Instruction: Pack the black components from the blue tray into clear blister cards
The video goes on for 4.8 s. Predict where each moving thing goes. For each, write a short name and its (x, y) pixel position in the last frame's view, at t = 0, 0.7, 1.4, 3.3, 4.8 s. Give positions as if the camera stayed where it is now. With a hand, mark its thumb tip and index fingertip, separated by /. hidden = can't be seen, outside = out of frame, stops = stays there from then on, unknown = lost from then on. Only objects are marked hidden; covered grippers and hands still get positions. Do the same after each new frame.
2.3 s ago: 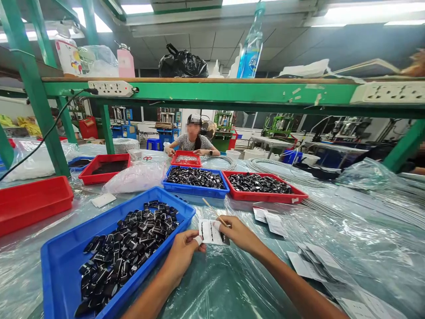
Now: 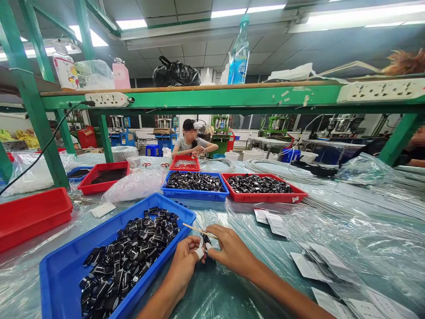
thin wooden stick: (199, 230) (205, 228) (203, 225) (214, 236) (206, 256)
white-backed clear blister card: (204, 246) (210, 248) (211, 255) (197, 233) (202, 245)
left hand: (209, 248)/(205, 244) (204, 246)/(204, 244) (205, 247)/(203, 247) (206, 248)/(201, 234) (211, 246)/(208, 250)
right hand: (213, 248)/(203, 237) (215, 238)/(205, 234) (218, 236)/(208, 229) (206, 240)/(202, 226) (210, 251)/(202, 238)

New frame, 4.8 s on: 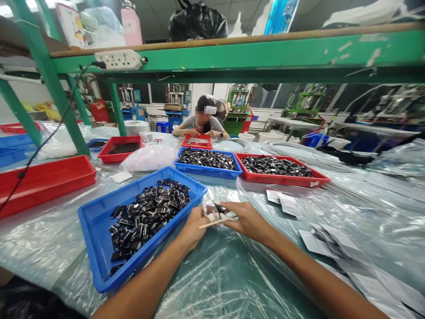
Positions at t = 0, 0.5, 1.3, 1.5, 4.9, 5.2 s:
thin wooden stick: (216, 222) (220, 208) (225, 185) (214, 191) (250, 250) (288, 229)
white-backed clear blister card: (214, 213) (211, 212) (214, 205) (209, 205) hidden hidden
white-backed clear blister card: (289, 205) (289, 205) (289, 205) (289, 205) (289, 205) (201, 266)
left hand: (224, 214)/(220, 217) (214, 220)/(210, 215) (223, 212)/(219, 200) (222, 212)/(216, 202) outside (203, 290)/(205, 256)

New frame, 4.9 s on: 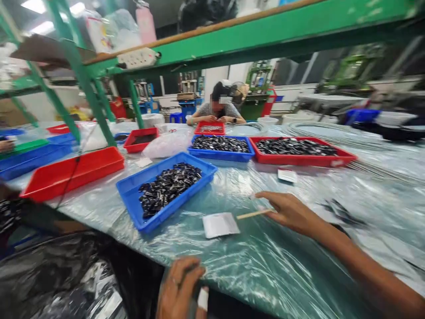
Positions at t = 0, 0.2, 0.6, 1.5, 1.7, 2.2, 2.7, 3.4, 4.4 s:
thin wooden stick: (254, 214) (284, 191) (248, 178) (232, 186) (221, 184) (236, 187) (212, 192) (216, 193) hidden
white-backed clear blister card: (220, 225) (217, 230) (220, 228) (211, 231) (207, 231) (205, 230) (195, 231) (198, 234) (190, 206)
left hand: (196, 284)/(203, 269) (212, 238)/(214, 215) (223, 234)/(216, 217) (211, 236)/(207, 221) (212, 236)/(207, 221) (214, 240)/(201, 218) (201, 235)/(196, 224) (203, 237)/(196, 227) (184, 210)/(185, 204)
right hand: (261, 208)/(256, 203) (262, 196)/(255, 206) (230, 179)/(233, 200) (213, 182)/(219, 205) (202, 187)/(207, 208) (210, 191)/(219, 213) (188, 195)/(195, 215) (192, 197)/(198, 216) (209, 200)/(198, 189)

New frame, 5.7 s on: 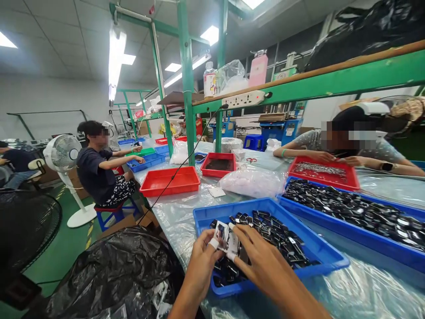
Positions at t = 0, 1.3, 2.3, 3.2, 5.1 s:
white-backed clear blister card: (226, 240) (237, 238) (247, 248) (234, 235) hidden
left hand: (220, 235)/(222, 233) (241, 240)/(238, 239) (244, 248)/(244, 249) (244, 243)/(233, 230) outside
right hand: (238, 250)/(227, 228) (251, 245)/(239, 231) (257, 255)/(247, 244) (248, 253)/(241, 229) outside

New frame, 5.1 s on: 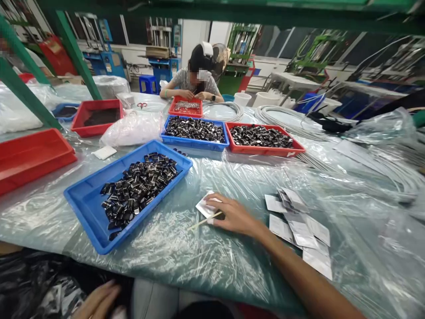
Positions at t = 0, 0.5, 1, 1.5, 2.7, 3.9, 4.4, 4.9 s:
thin wooden stick: (205, 221) (226, 159) (211, 182) (231, 184) (201, 191) (232, 187) stops
white-backed clear blister card: (207, 206) (207, 206) (200, 206) (199, 207) (186, 211) (155, 206) (104, 182) (90, 170)
left hand: (146, 279)/(146, 267) (205, 215)/(205, 197) (202, 213)/(201, 196) (200, 214)/(200, 194) (189, 218)/(187, 201) (166, 205)/(170, 197) (123, 184)/(129, 179) (99, 176)/(104, 174)
right hand: (215, 215)/(207, 203) (212, 176)/(206, 178) (205, 174)/(205, 191) (211, 190)/(206, 191) (196, 182)/(187, 181) (178, 209)/(167, 188) (129, 189)/(122, 170) (130, 180)/(120, 166)

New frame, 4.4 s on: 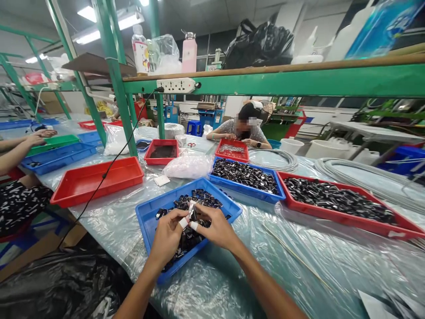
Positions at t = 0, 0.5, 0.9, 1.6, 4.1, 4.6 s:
white-backed clear blister card: (193, 215) (174, 204) (174, 207) (180, 211) hidden hidden
left hand: (191, 217)/(193, 213) (167, 202)/(168, 201) (177, 208)/(177, 202) (183, 211)/(183, 206) unknown
right hand: (191, 222)/(187, 202) (188, 212)/(182, 197) (183, 218)/(179, 201) (188, 217)/(180, 199) unknown

